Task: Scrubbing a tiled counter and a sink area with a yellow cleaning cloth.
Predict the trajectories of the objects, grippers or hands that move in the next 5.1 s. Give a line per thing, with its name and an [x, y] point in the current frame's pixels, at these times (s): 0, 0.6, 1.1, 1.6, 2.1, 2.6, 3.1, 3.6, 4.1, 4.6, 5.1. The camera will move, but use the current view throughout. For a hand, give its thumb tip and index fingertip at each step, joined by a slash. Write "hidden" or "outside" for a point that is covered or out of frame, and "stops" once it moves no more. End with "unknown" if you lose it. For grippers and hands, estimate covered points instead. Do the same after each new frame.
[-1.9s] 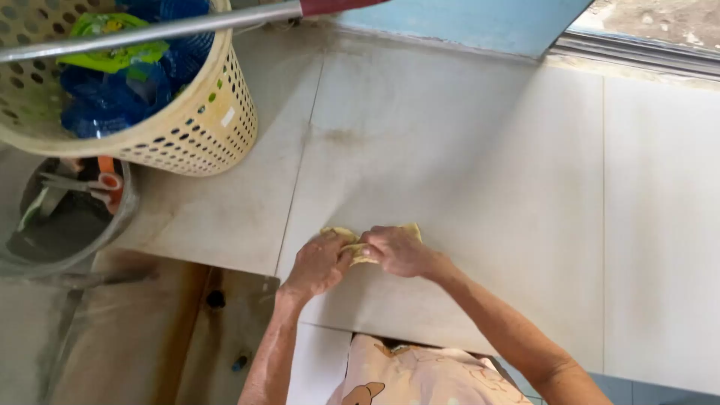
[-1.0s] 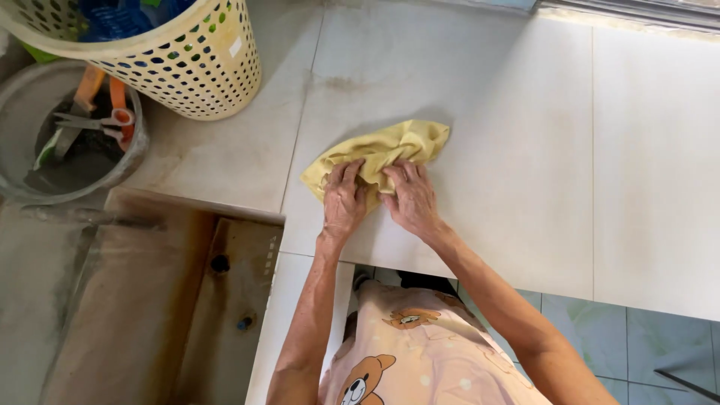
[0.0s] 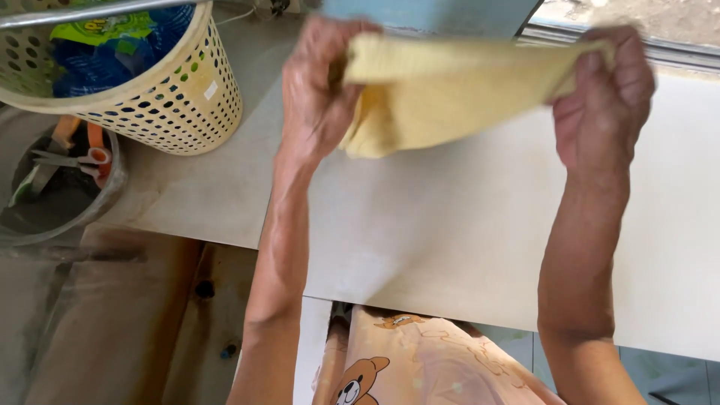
yellow cleaning cloth: [450, 90] [374, 168] [388, 100] [400, 32] [401, 92] [454, 60] [451, 62] [432, 179] [514, 107] [515, 71] [502, 76]
left hand: [361, 79]/[377, 37] [373, 197]/[352, 145] [373, 99]/[374, 88] [396, 45]/[396, 22] [394, 96]/[393, 91] [440, 71]/[444, 63] [437, 66]/[442, 55] [421, 186]/[409, 192] [499, 108]/[504, 99] [509, 83]/[512, 62] [496, 88]/[499, 62]
right hand: [588, 57]/[586, 49] [392, 190]/[402, 151] [408, 100]/[410, 89] [400, 55]/[404, 35] [410, 94]/[410, 87] [465, 74]/[461, 63] [462, 62]/[467, 57] [441, 183]/[440, 182] [526, 117]/[531, 110] [532, 80]/[537, 66] [503, 84]/[515, 58]

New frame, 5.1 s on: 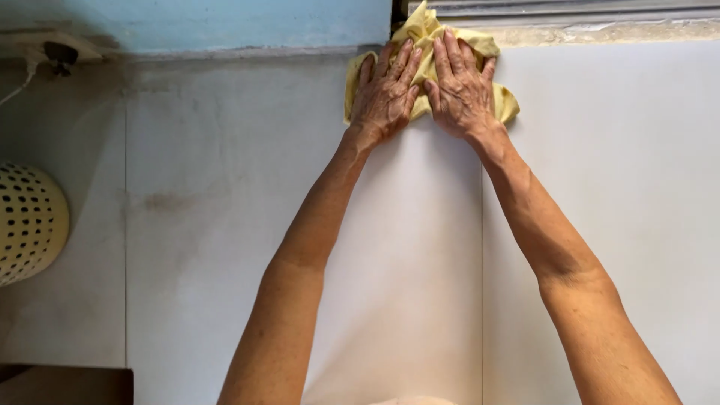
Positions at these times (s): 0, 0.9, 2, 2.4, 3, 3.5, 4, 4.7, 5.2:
yellow cleaning cloth: [425, 70] [422, 215] [458, 391] [489, 266] [462, 134] [460, 88] [455, 216] [463, 404] outside
left hand: [421, 89]/[418, 50] [413, 243]/[421, 211] [431, 386]/[453, 382] [463, 269]/[484, 251] [454, 115]/[458, 106] [466, 45]/[463, 43] [451, 232]/[458, 207] [452, 399]/[451, 382] outside
right hand: [428, 83]/[439, 41] [428, 248]/[431, 220] outside/[481, 385] [500, 286]/[509, 248] [464, 132]/[473, 133] [471, 57]/[478, 60] [459, 242]/[463, 230] outside outside

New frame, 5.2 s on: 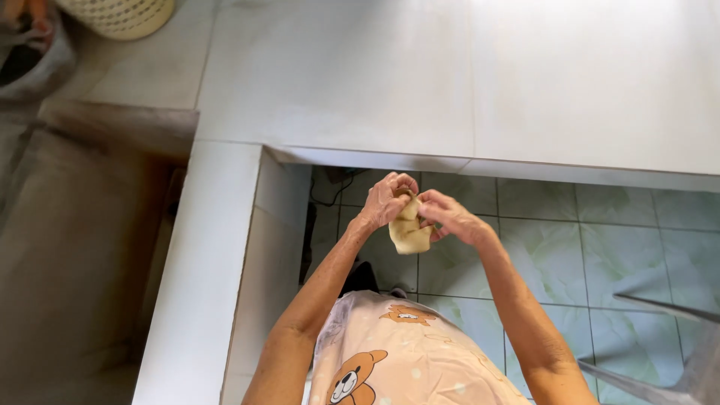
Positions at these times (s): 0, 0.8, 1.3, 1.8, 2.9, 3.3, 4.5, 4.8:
yellow cleaning cloth: [409, 227] [339, 56] [356, 85] [361, 57] outside outside outside outside
left hand: [403, 199]/[410, 192] [291, 79]/[305, 60] [315, 110]/[311, 85] [341, 65]/[339, 31] outside outside outside outside
right hand: [421, 206]/[415, 206] [367, 34]/[381, 44] [384, 93]/[395, 100] [371, 70]/[376, 36] outside outside outside outside

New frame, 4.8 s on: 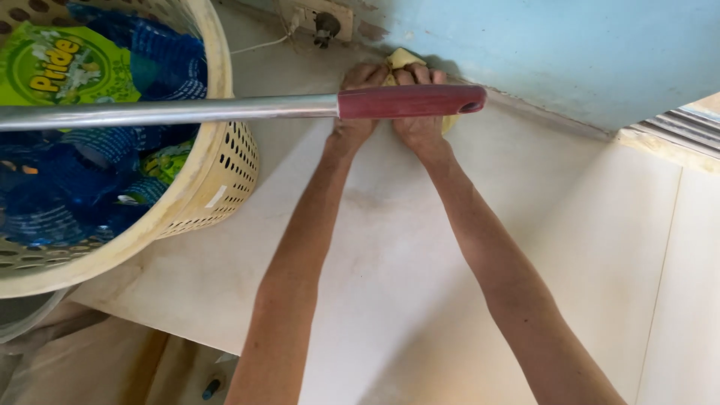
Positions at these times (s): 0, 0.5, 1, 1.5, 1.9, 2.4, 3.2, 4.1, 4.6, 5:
yellow cleaning cloth: [398, 74] [373, 122] [368, 120] [455, 110] [464, 67] [453, 163] outside [580, 393] outside [576, 389]
left hand: [387, 90]/[387, 70] [348, 133]/[363, 109] [351, 135]/[362, 109] [420, 130]/[450, 91] [437, 84]/[440, 60] [437, 171]/[445, 153] [456, 392]/[457, 370] [526, 363]/[535, 364] outside [419, 330]/[432, 316]
right hand: [391, 92]/[398, 74] [384, 126]/[382, 113] [387, 131]/[375, 112] [463, 123]/[463, 94] [466, 75]/[468, 59] [469, 170]/[468, 159] outside/[490, 377] [683, 375]/[646, 342] outside outside

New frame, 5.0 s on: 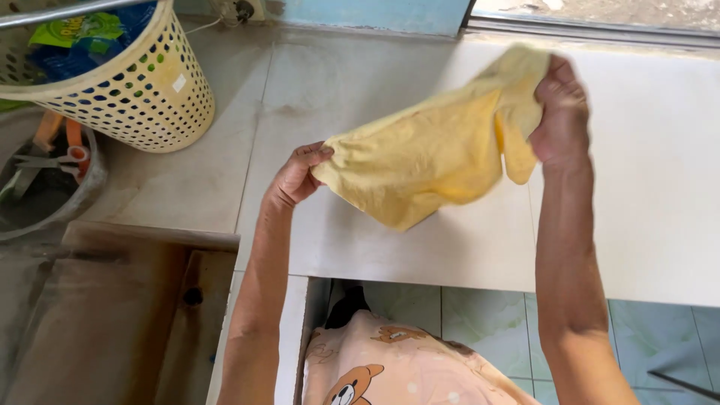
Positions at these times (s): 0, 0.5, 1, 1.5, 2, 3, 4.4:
yellow cleaning cloth: [433, 149] [415, 167] [381, 185] [422, 93] [404, 187] [410, 187] [435, 46]
left hand: [332, 153]/[345, 153] [377, 176]/[376, 169] [385, 134]/[405, 124] [376, 106]/[383, 79] [374, 230]/[381, 217] [377, 172]/[379, 168] [413, 48]/[427, 38]
right hand: [539, 81]/[537, 58] [388, 201]/[372, 195] [424, 144]/[423, 133] [484, 88]/[491, 73] [448, 227]/[436, 220] [448, 183]/[446, 171] [457, 48]/[451, 44]

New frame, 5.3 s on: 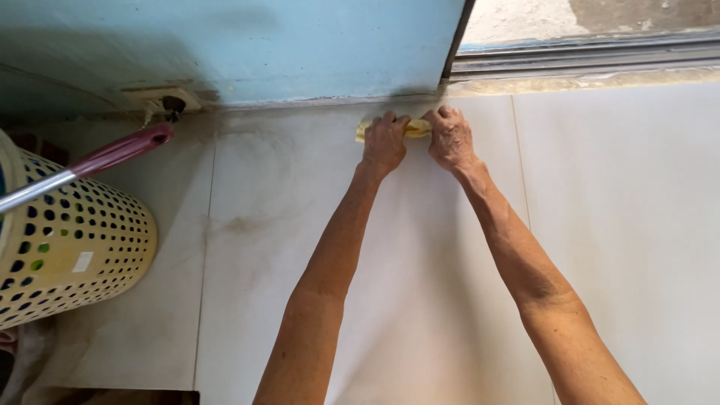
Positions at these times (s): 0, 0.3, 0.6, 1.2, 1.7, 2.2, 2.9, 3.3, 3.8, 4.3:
yellow cleaning cloth: [409, 129] [416, 193] [413, 243] [472, 100] [460, 112] [466, 205] [471, 378] [479, 380] [472, 256] [471, 213]
left hand: [394, 137]/[404, 118] [401, 199]/[410, 187] [395, 263]/[412, 242] [440, 110]/[457, 95] [439, 124]/[459, 107] [448, 211]/[460, 199] [459, 389]/[461, 372] [456, 382]/[469, 369] [453, 237]/[470, 212] [456, 208]/[467, 181]
right hand: [438, 127]/[426, 121] [444, 195]/[432, 187] [444, 248]/[437, 239] [500, 96]/[493, 94] [480, 118]/[475, 111] [487, 209]/[485, 205] [489, 390]/[488, 378] [504, 396]/[501, 383] [481, 287]/[481, 258] [473, 229]/[479, 207]

